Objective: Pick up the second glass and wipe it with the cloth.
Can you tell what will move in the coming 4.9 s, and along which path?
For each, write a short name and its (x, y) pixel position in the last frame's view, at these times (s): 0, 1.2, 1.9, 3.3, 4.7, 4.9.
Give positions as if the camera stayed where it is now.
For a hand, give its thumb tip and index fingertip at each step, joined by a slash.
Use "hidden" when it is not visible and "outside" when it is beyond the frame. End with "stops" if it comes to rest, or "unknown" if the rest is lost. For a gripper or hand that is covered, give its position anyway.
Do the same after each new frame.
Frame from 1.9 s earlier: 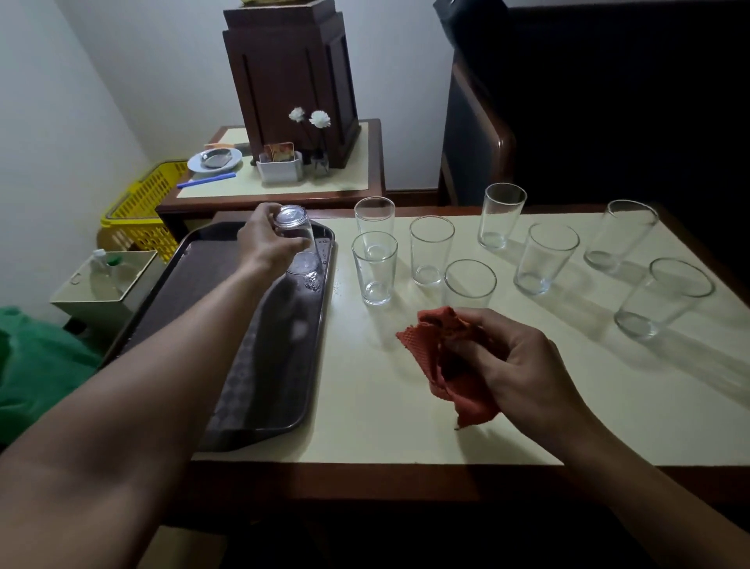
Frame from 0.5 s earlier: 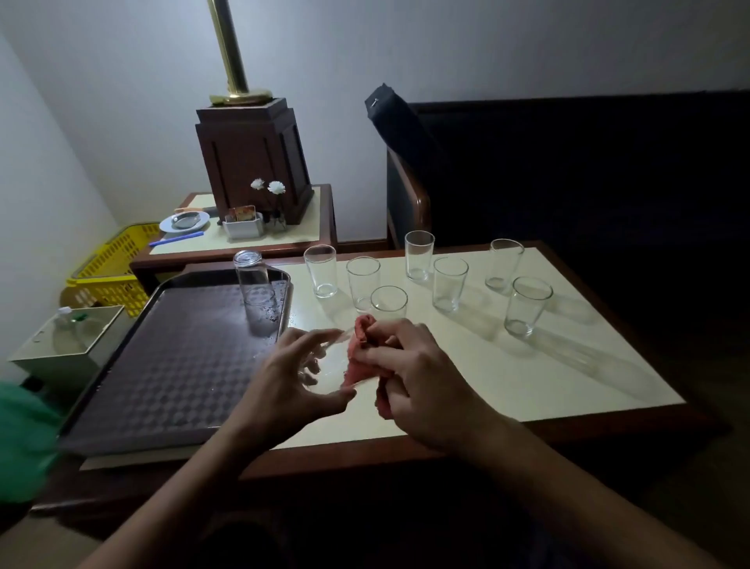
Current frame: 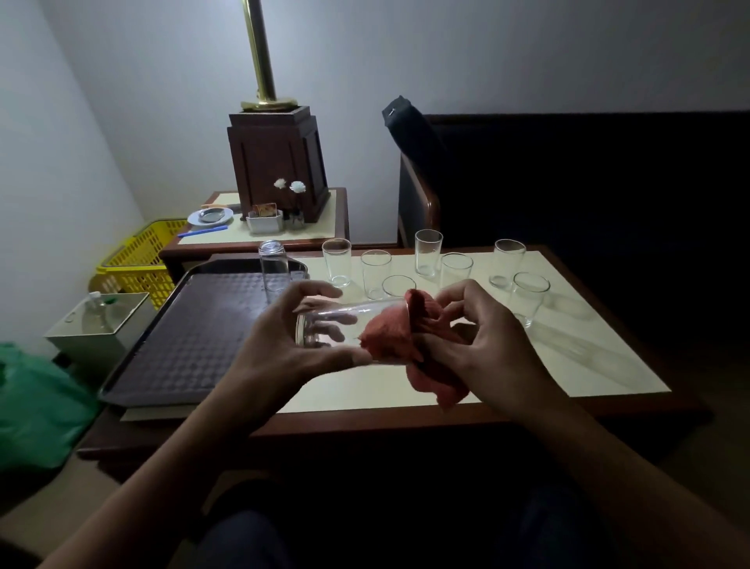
red cloth: (410, 340) (352, 350) (366, 347) (369, 351) (373, 353) (375, 349)
clear drinking glass: (354, 332) (349, 355) (358, 345) (368, 352) (363, 357) (364, 350)
left hand: (363, 363)/(340, 301) (347, 380)/(337, 327) (373, 371)/(367, 335) (367, 370)/(360, 329) (357, 391)/(351, 330) (355, 391)/(348, 321)
right hand: (409, 331)/(429, 304) (398, 395)/(365, 354) (405, 374)/(380, 340) (403, 376)/(385, 340) (401, 385)/(383, 349) (396, 385)/(389, 350)

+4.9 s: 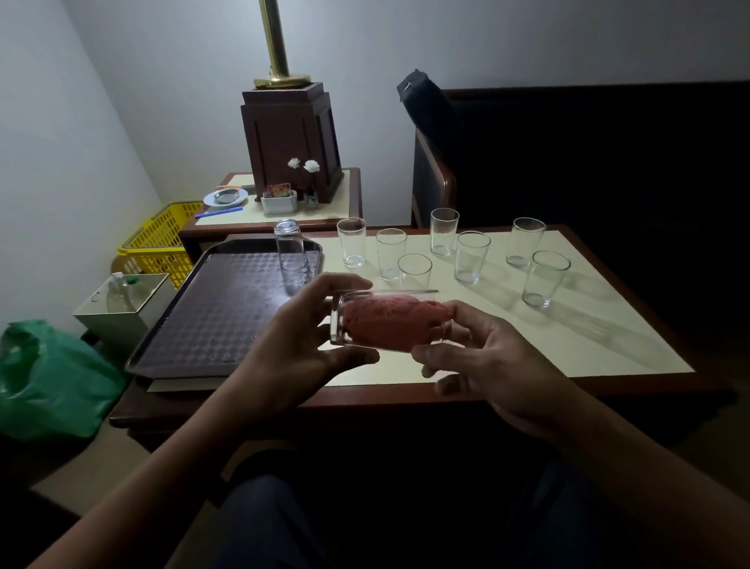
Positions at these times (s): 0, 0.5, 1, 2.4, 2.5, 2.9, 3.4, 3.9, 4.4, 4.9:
red cloth: (394, 321) (392, 341) (393, 336) (444, 301) (464, 275) (411, 314) (422, 379) (431, 378) (430, 359) (404, 349)
clear drinking glass: (384, 320) (382, 342) (373, 332) (358, 325) (358, 328) (370, 350) (381, 345) (385, 352) (386, 362) (381, 374)
left hand: (374, 362)/(367, 293) (389, 370)/(382, 319) (373, 366)/(370, 308) (353, 344)/(347, 307) (350, 338)/(348, 308) (369, 328)/(366, 330) (369, 375)/(367, 322) (372, 348)/(375, 327) (364, 322)/(374, 341) (371, 319)/(370, 365)
right hand: (415, 356)/(407, 323) (415, 371)/(402, 328) (414, 375)/(401, 324) (472, 292)/(449, 296) (491, 279)/(480, 274) (432, 358)/(429, 318) (416, 362)/(404, 353) (418, 350)/(408, 334) (426, 347)/(420, 313) (422, 359)/(413, 334)

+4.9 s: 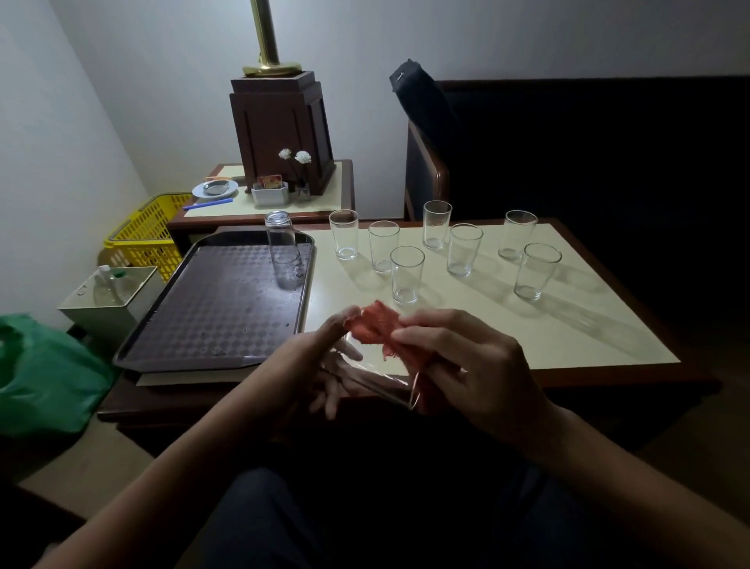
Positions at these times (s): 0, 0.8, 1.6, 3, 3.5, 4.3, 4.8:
red cloth: (396, 340) (446, 382) (455, 313) (407, 367) (429, 427) (426, 352) (426, 368)
clear drinking glass: (373, 366) (391, 346) (376, 372) (378, 359) (404, 362) (392, 356) (391, 347)
left hand: (362, 311)/(362, 357) (362, 332)/(376, 324) (393, 353)/(392, 352) (368, 335)/(369, 339) (374, 387)/(382, 329) (367, 320)/(375, 360) (379, 358)/(379, 325)
right hand: (414, 351)/(404, 326) (408, 354)/(420, 319) (473, 294)/(481, 289) (393, 376)/(388, 323) (408, 346)/(383, 341) (406, 386)/(401, 317) (408, 374)/(402, 317)

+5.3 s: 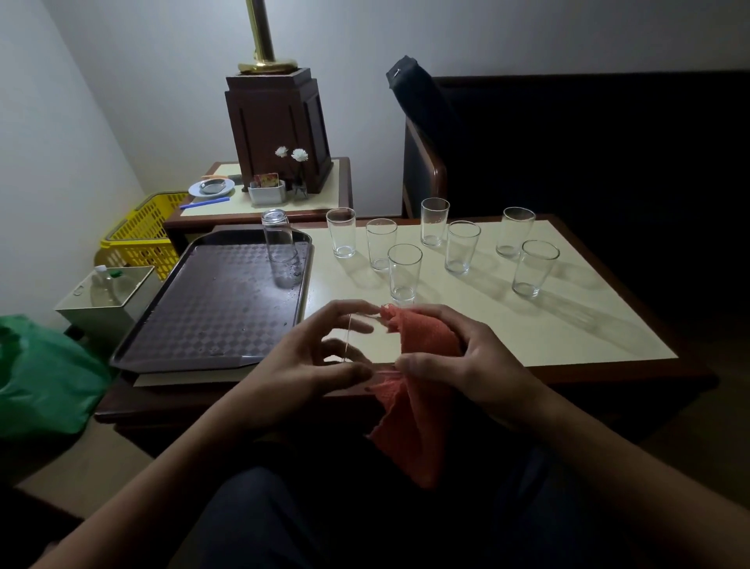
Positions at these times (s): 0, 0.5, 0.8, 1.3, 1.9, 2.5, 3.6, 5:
red cloth: (420, 387) (419, 394) (445, 340) (413, 345) (389, 373) (397, 357) (419, 347) (416, 346)
clear drinking glass: (387, 345) (382, 356) (385, 354) (383, 332) (339, 342) (375, 381) (387, 358) (383, 350)
left hand: (366, 370)/(373, 313) (370, 361)/(370, 328) (362, 328)/(367, 348) (368, 340)/(362, 331) (338, 312)/(349, 313) (371, 362)/(374, 357) (373, 389)/(362, 344) (369, 326)/(371, 343)
right hand: (400, 375)/(397, 314) (398, 370)/(391, 317) (455, 312)/(438, 304) (438, 309)/(414, 292) (403, 347)/(379, 350) (428, 365)/(392, 340) (417, 324)/(401, 316) (417, 339)/(401, 301)

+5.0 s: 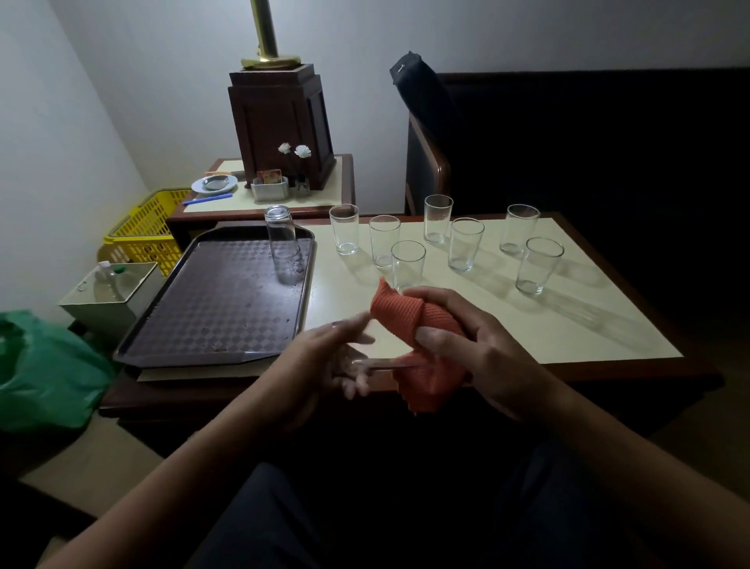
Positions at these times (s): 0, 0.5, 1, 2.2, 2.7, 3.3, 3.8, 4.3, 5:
red cloth: (420, 343) (449, 336) (454, 374) (439, 353) (409, 352) (400, 374) (392, 379) (425, 345) (407, 342)
clear drinking glass: (387, 346) (398, 364) (371, 338) (386, 346) (360, 340) (358, 350) (354, 350) (380, 355) (378, 346)
left hand: (372, 322)/(374, 340) (389, 340)/(396, 366) (378, 353)/(352, 329) (389, 334)/(388, 338) (354, 310)/(368, 327) (358, 329)/(371, 334) (363, 320)/(378, 320) (399, 369)/(412, 343) (380, 375)/(366, 347)
right hand: (421, 335)/(405, 297) (416, 352)/(431, 322) (443, 339)/(442, 331) (431, 315)/(436, 293) (400, 369)/(404, 347) (391, 370)/(393, 350) (395, 358)/(399, 337) (416, 324)/(431, 304) (438, 356)/(407, 324)

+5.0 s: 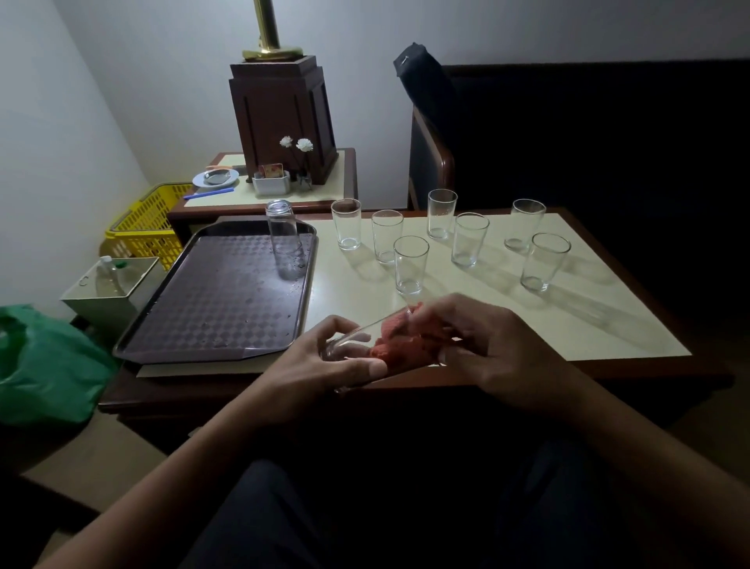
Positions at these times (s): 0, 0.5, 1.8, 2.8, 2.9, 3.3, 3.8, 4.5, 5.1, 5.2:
red cloth: (410, 340) (386, 350) (385, 331) (401, 327) (434, 305) (431, 314) (415, 343) (422, 344) (418, 356) (417, 364)
clear drinking glass: (381, 344) (385, 349) (383, 328) (361, 332) (340, 331) (365, 355) (384, 361) (377, 343) (377, 354) (376, 368)
left hand: (383, 373)/(368, 345) (381, 383)/(385, 319) (374, 346)/(370, 299) (355, 373)/(359, 309) (346, 370)/(344, 310) (369, 383)/(355, 338) (381, 394)/(362, 345) (386, 357)/(365, 332) (380, 338)/(373, 345) (370, 329)/(377, 377)
right hand: (442, 354)/(411, 321) (435, 370)/(383, 333) (425, 357)/(387, 311) (450, 324)/(437, 317) (482, 290)/(476, 280) (459, 298)/(448, 281) (424, 321)/(415, 341) (403, 385)/(396, 308) (398, 398)/(393, 318) (402, 403)/(388, 328)

